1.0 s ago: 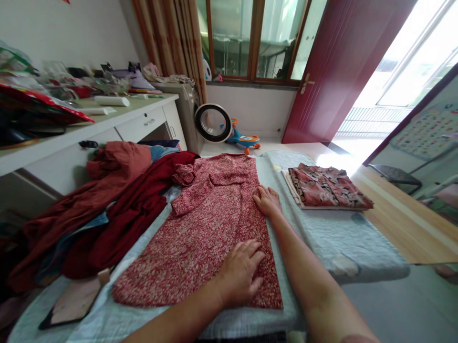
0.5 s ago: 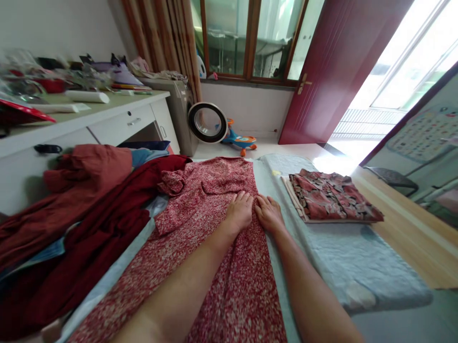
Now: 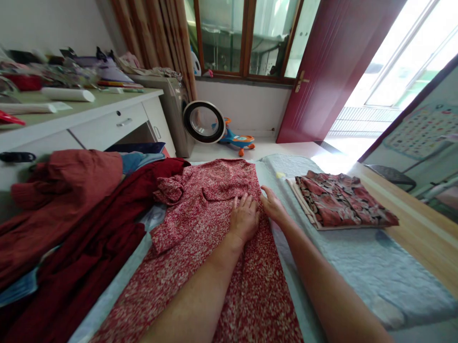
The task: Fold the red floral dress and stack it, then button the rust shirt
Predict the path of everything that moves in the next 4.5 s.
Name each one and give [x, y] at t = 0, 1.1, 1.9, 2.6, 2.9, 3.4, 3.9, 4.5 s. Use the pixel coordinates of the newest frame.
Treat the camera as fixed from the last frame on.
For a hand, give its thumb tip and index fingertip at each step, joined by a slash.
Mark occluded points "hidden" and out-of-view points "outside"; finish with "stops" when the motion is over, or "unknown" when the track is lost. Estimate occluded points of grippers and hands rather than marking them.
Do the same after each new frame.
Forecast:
red floral dress: [213, 236] [214, 226] [214, 225] [211, 230] [213, 231] [213, 238] [212, 253] [207, 259]
left hand: [258, 211]/[257, 202] [255, 211]/[251, 200] [255, 211]/[252, 200] [249, 207]/[248, 203] [242, 204]/[245, 205] [236, 204]/[242, 203] [233, 204]/[240, 202] [176, 223]/[176, 212]
right hand: [261, 195]/[258, 186] [250, 169]/[246, 165] [255, 165]/[254, 165] [245, 172]/[246, 169] [246, 178]/[247, 177] [250, 195]/[248, 189] [242, 221]/[242, 210] [244, 222]/[246, 220]

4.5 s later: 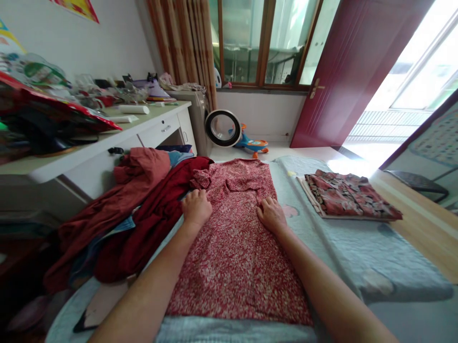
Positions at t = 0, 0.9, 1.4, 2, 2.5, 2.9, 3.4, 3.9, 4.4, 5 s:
red floral dress: [229, 232] [235, 231] [234, 234] [233, 233] [232, 229] [233, 228] [228, 221] [228, 218] [230, 218] [232, 219]
left hand: [208, 202]/[207, 195] [233, 202]/[235, 192] [224, 208]/[226, 215] [248, 223]/[232, 209] [225, 204]/[220, 206] unknown
right hand: [258, 207]/[260, 206] [260, 204]/[261, 207] [262, 204]/[261, 206] [262, 205]/[261, 207] [263, 205]/[261, 205] [263, 206]/[261, 206] [260, 177]/[257, 178] [258, 181]/[257, 178] [248, 186]/[250, 186] [253, 186]/[249, 186]

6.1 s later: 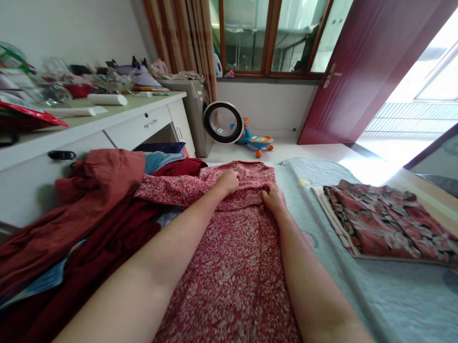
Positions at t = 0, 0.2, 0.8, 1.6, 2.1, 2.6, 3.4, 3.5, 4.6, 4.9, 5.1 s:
red floral dress: [229, 243] [229, 242] [229, 239] [230, 243] [227, 249] [226, 249] [222, 249] [222, 249] [221, 247] [223, 246] [223, 242]
left hand: [236, 181]/[240, 184] [239, 183]/[238, 181] [243, 178]/[245, 174] [244, 200]/[242, 187] [175, 178]/[178, 178] [177, 182]/[178, 180] [268, 262]/[271, 259] [267, 260]/[269, 256] [285, 306]/[286, 288] [242, 203]/[243, 201] [245, 199]/[244, 203]

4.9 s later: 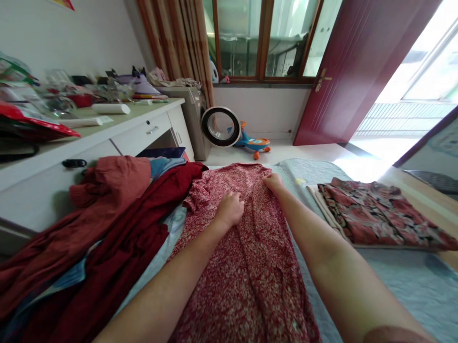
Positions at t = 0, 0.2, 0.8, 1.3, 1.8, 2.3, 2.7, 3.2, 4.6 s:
red floral dress: [227, 244] [226, 241] [229, 243] [224, 266] [223, 273] [222, 269] [222, 272] [221, 276] [228, 243]
left hand: [243, 202]/[244, 201] [246, 199]/[244, 202] [239, 204]/[238, 202] [245, 235]/[242, 216] [262, 278]/[257, 251] [255, 284]/[257, 264] [267, 303]/[267, 275] [274, 315]/[278, 294] [264, 202]/[263, 194]
right hand: [264, 180]/[263, 183] [262, 177]/[262, 179] [275, 181]/[275, 179] [290, 262]/[290, 260] [298, 278]/[300, 289] [298, 294]/[302, 291] [304, 300]/[304, 293] [300, 307]/[300, 303] [270, 192]/[270, 195]

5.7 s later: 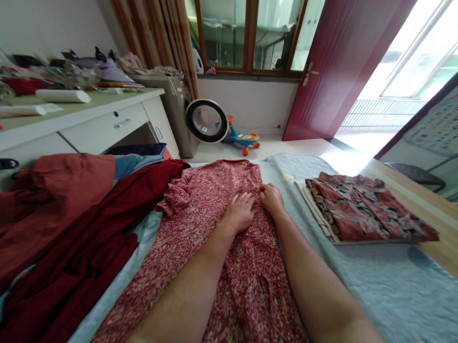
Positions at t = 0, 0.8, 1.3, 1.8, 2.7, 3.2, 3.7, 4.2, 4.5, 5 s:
red floral dress: [215, 241] [213, 236] [211, 235] [211, 235] [213, 236] [211, 237] [210, 245] [206, 264] [205, 270] [206, 269]
left hand: [256, 210]/[255, 197] [261, 214]/[260, 201] [261, 215]/[259, 200] [261, 215]/[255, 197] [240, 196]/[239, 189] [230, 195]/[231, 188] [259, 214]/[253, 198] stops
right hand: [262, 191]/[259, 189] [257, 174]/[256, 173] [251, 171]/[250, 172] [254, 170]/[253, 170] [247, 176]/[242, 173] [248, 177]/[245, 173] [264, 209]/[260, 203] [275, 274]/[262, 257] [260, 335]/[245, 305] outside/[264, 318]

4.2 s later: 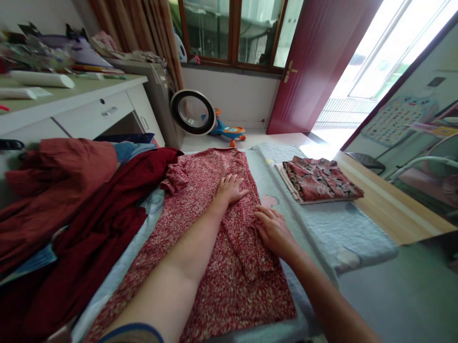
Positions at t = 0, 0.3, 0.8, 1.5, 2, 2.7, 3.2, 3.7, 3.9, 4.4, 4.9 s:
red floral dress: [206, 227] [206, 230] [207, 229] [209, 230] [205, 234] [207, 237] [207, 237] [208, 236] [209, 238] [205, 239] [204, 241]
left hand: [248, 190]/[242, 179] [248, 191]/[242, 179] [247, 190]/[241, 178] [252, 218]/[249, 211] [262, 275]/[263, 249] [256, 298]/[258, 270] [250, 304]/[258, 276] [248, 309]/[250, 304] [252, 327]/[253, 308] [242, 321]/[255, 311] [247, 299]/[252, 298]
right hand: [259, 225]/[250, 216] [249, 259]/[238, 243] [258, 276]/[252, 248] [266, 276]/[258, 259] [281, 285]/[282, 278] [287, 285]/[288, 291] [289, 297]/[284, 272] [295, 308]/[284, 276] [295, 302]/[283, 277] [283, 312]/[283, 279] [281, 303]/[283, 280]

